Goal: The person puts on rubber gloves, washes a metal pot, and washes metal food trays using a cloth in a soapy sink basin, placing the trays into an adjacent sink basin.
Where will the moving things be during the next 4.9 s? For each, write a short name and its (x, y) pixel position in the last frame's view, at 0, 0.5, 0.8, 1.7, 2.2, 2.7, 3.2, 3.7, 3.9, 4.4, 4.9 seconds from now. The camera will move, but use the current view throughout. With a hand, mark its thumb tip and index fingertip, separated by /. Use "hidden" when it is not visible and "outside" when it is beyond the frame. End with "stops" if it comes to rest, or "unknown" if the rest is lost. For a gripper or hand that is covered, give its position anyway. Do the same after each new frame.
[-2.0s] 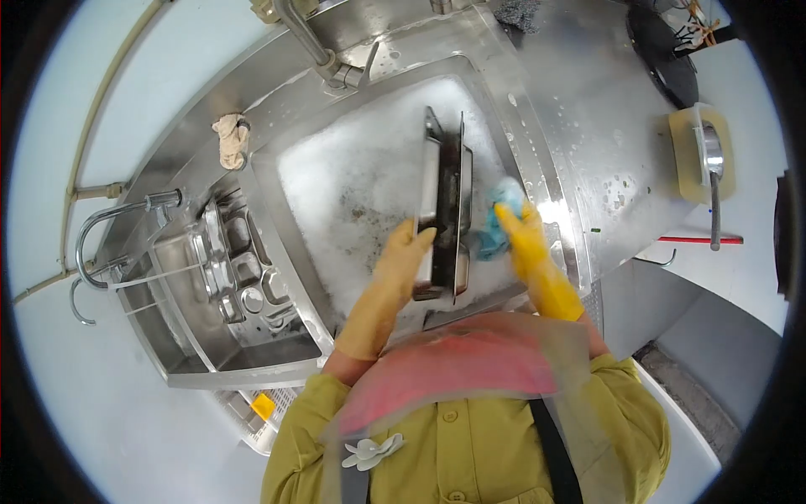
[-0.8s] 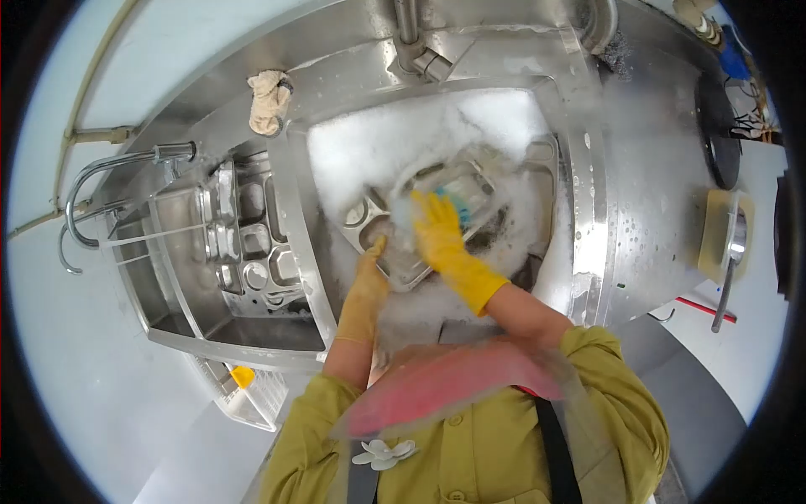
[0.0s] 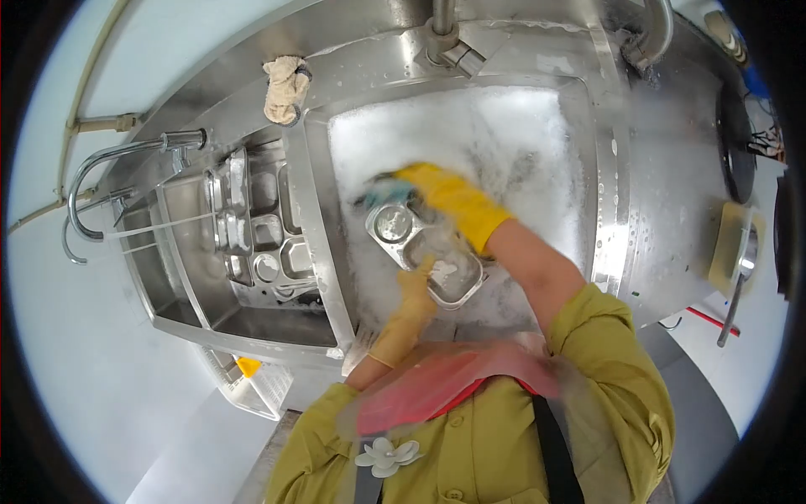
steel compartment food tray: (431, 239) (443, 236) (400, 212) (460, 252) (455, 259) (258, 218) (233, 219) stops
blue cleaning cloth: (385, 192) (448, 256) (491, 202) (445, 178) (482, 257) (575, 242) (623, 215) (626, 214) (627, 214) (624, 216) (607, 192)
left hand: (433, 256)/(426, 251) (417, 235)/(413, 236) (377, 243)/(361, 249) (453, 295)/(469, 277) (447, 276)/(456, 257) (221, 310)/(214, 304) (332, 247)/(319, 227) (449, 209)/(434, 201) (445, 213)/(431, 207) (427, 232)/(420, 231) (426, 225)/(422, 212)
right hand: (413, 203)/(401, 181) (467, 245)/(451, 229) (511, 197)/(513, 177) (472, 186)/(468, 189) (504, 255)/(493, 233) (593, 233)/(607, 203) (652, 197)/(673, 187) (653, 196)/(669, 186) (654, 195)/(668, 185) (634, 205)/(660, 186) (606, 194)/(618, 176)

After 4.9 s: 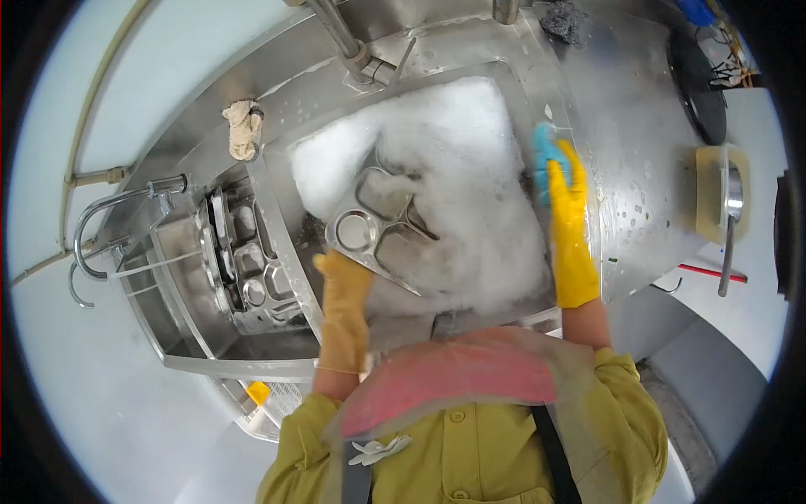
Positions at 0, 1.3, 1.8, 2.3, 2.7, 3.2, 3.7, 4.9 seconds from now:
steel compartment food tray: (393, 227) (387, 224) (383, 220) (357, 231) (396, 265) (408, 248) (429, 256) (213, 317)
blue cleaning cloth: (548, 161) (391, 221) (454, 192) (406, 175) (393, 183) (380, 192) (446, 256) (611, 162)
left hand: (376, 226)/(374, 216) (389, 255)/(376, 243) (377, 248)/(374, 246) (348, 263)/(345, 265) (363, 297)/(369, 277) (410, 286)/(418, 266) (422, 279)/(429, 261) (233, 351)/(247, 331)
right hand: (547, 163)/(557, 143) (388, 251)/(372, 225) (447, 191)/(449, 180) (416, 196)/(412, 169) (468, 167)/(474, 154) (391, 195)/(386, 184) (442, 262)/(433, 243) (628, 182)/(632, 165)

